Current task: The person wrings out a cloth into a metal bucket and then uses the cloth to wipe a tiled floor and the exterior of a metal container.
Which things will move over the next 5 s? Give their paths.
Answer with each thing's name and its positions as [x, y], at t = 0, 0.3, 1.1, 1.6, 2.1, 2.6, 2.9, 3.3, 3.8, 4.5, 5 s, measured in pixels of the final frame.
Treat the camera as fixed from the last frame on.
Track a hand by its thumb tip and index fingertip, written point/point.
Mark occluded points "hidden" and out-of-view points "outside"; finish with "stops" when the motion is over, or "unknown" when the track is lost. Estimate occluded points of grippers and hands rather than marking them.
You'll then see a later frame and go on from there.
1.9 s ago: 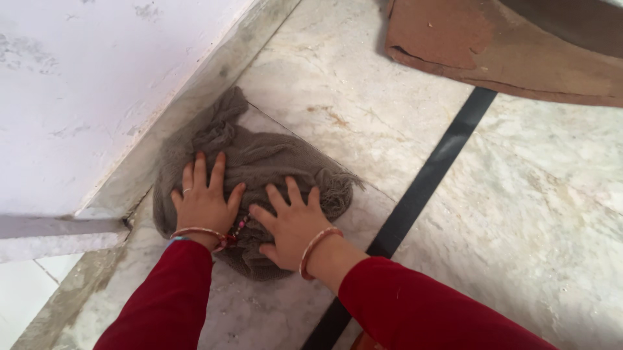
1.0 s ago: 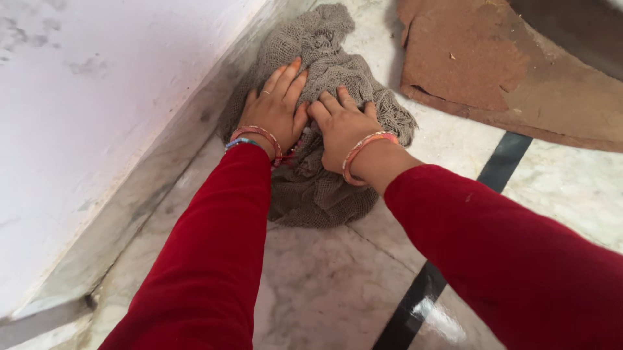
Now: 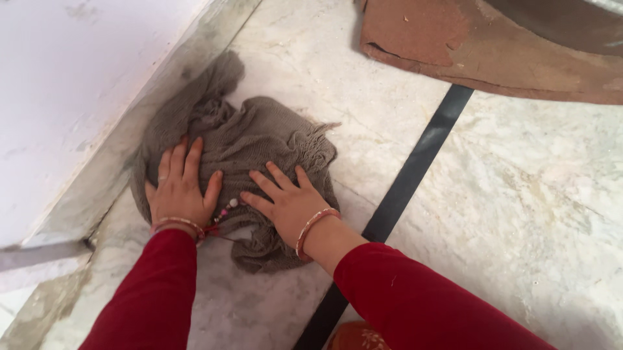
grey-brown woven cloth: [234, 170] [223, 202] [217, 241] [263, 156] [428, 185] [412, 176] [426, 195] [552, 222] outside outside outside
left hand: [219, 174]/[198, 140] [206, 213]/[172, 184] [203, 243]/[164, 224] [274, 151]/[241, 126] [465, 219]/[463, 174] [407, 205]/[401, 161] [423, 233]/[417, 193] [546, 253]/[541, 209] outside outside outside
right hand: [294, 228]/[243, 193] [286, 252]/[234, 229] [251, 294]/[238, 245] [319, 191]/[306, 150] [475, 262]/[491, 215] [425, 258]/[438, 211] [462, 267]/[462, 232] [605, 273]/[609, 241] outside outside outside

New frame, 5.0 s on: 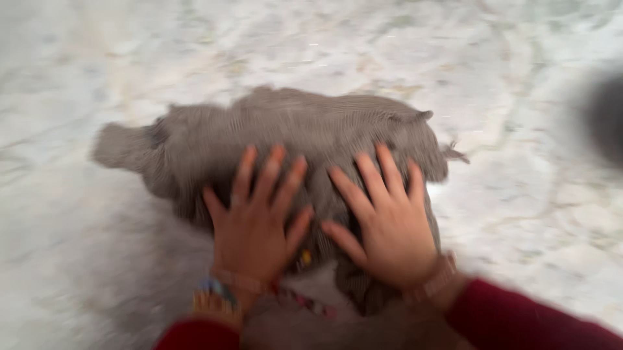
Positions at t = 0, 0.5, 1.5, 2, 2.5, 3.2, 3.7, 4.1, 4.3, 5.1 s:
grey-brown woven cloth: [297, 175] [66, 204] [272, 307] [177, 283] [15, 332] outside outside outside outside outside
left hand: [308, 209]/[299, 163] [91, 239]/[39, 222] [329, 340]/[295, 292] [188, 285]/[147, 244] [21, 330]/outside outside outside outside outside outside
right hand: [325, 225]/[334, 169] [129, 251]/[101, 210] [360, 344]/[341, 298] [207, 331]/[191, 276] outside/[10, 324] outside outside outside outside outside

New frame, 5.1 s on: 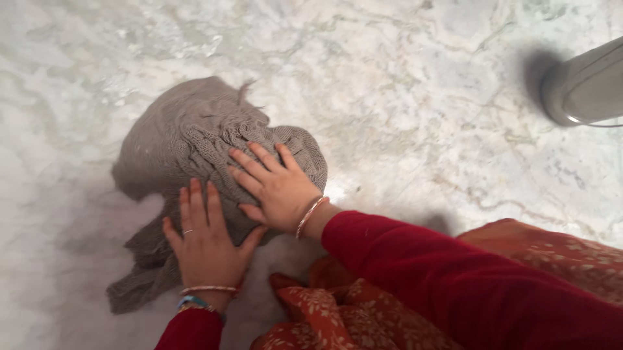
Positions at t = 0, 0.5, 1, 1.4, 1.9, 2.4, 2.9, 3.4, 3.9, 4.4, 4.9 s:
grey-brown woven cloth: [209, 170] [372, 133] [595, 97] outside outside outside hidden hidden hidden outside outside
left hand: [266, 228]/[209, 185] [389, 181]/[397, 150] [599, 81]/[576, 62] outside outside outside outside outside outside outside outside
right hand: [242, 208]/[233, 166] [415, 158]/[402, 135] outside outside outside outside outside outside outside outside outside

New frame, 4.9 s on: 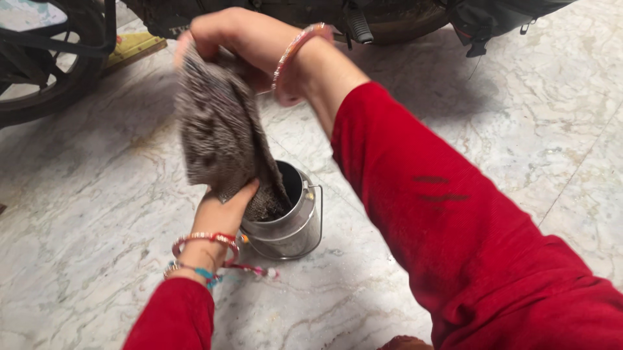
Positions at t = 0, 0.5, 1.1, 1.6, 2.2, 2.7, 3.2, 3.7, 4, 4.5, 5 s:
grey-brown woven cloth: [226, 131] [262, 192] [221, 131] [227, 165] [261, 166] [256, 157] [257, 170] [250, 164] [251, 166] [249, 161] [246, 160]
left hand: [256, 185]/[243, 180] [249, 200]/[231, 196] [174, 117]/[186, 110] [205, 158]/[254, 163] [230, 151]/[256, 162] [200, 120]/[232, 120] [218, 156]/[213, 162] [198, 142]/[239, 141] [205, 151]/[240, 145] [206, 135]/[241, 131] [208, 131]/[242, 125]
right hand: [196, 61]/[187, 77] [281, 169]/[264, 164] [253, 171]/[240, 147] [226, 163]/[198, 69] [278, 136]/[276, 110] [295, 117]/[265, 127] [280, 122]/[264, 131] [277, 106]/[255, 125] [276, 116]/[255, 131] [252, 115]/[258, 111] [248, 119]/[257, 130]

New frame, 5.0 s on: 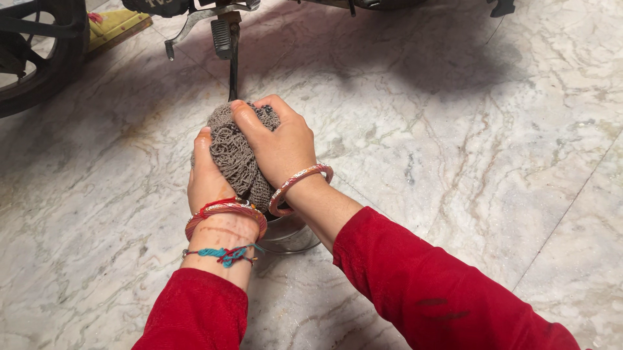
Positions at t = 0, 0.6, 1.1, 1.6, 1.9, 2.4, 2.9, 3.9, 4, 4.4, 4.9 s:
grey-brown woven cloth: [237, 154] [240, 153] [236, 155] [244, 159] [250, 162] [191, 183] outside outside outside outside outside
left hand: [186, 122]/[230, 112] [177, 113]/[225, 105] [187, 113]/[233, 103] [194, 116]/[240, 106] [196, 118]/[243, 107] [120, 142]/[176, 137] outside outside outside outside outside
right hand: [235, 105]/[247, 117] [238, 104]/[250, 111] [226, 107]/[239, 118] [245, 105]/[251, 119] [252, 107]/[255, 124] [184, 126]/[192, 135] outside outside outside outside outside

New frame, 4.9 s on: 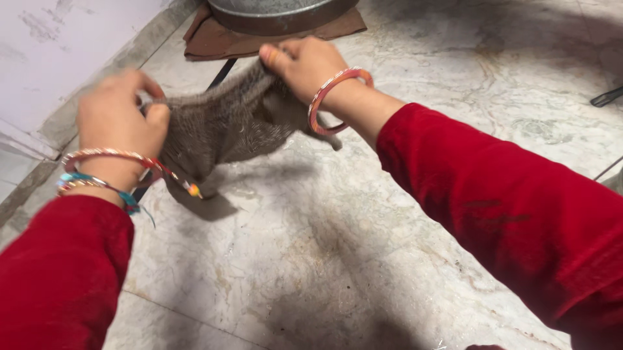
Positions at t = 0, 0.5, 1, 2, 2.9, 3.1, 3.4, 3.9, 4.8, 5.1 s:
grey-brown woven cloth: [226, 131] [257, 206] [268, 255] [257, 216] [228, 192] [227, 212] [227, 262] [248, 300] [81, 299] outside
left hand: [157, 106]/[149, 92] [201, 198]/[199, 197] [236, 271]/[241, 271] [253, 220]/[246, 194] [224, 198]/[214, 178] [227, 222]/[215, 199] [230, 277]/[217, 251] [242, 318]/[243, 280] [90, 311]/[63, 299] outside
right hand: [262, 54]/[278, 59] [264, 144]/[282, 153] [290, 237]/[304, 232] [256, 224]/[264, 197] [230, 201]/[236, 178] [234, 228]/[239, 203] [243, 283]/[244, 252] [258, 333]/[278, 291] [115, 324]/[101, 295] outside/[94, 347]

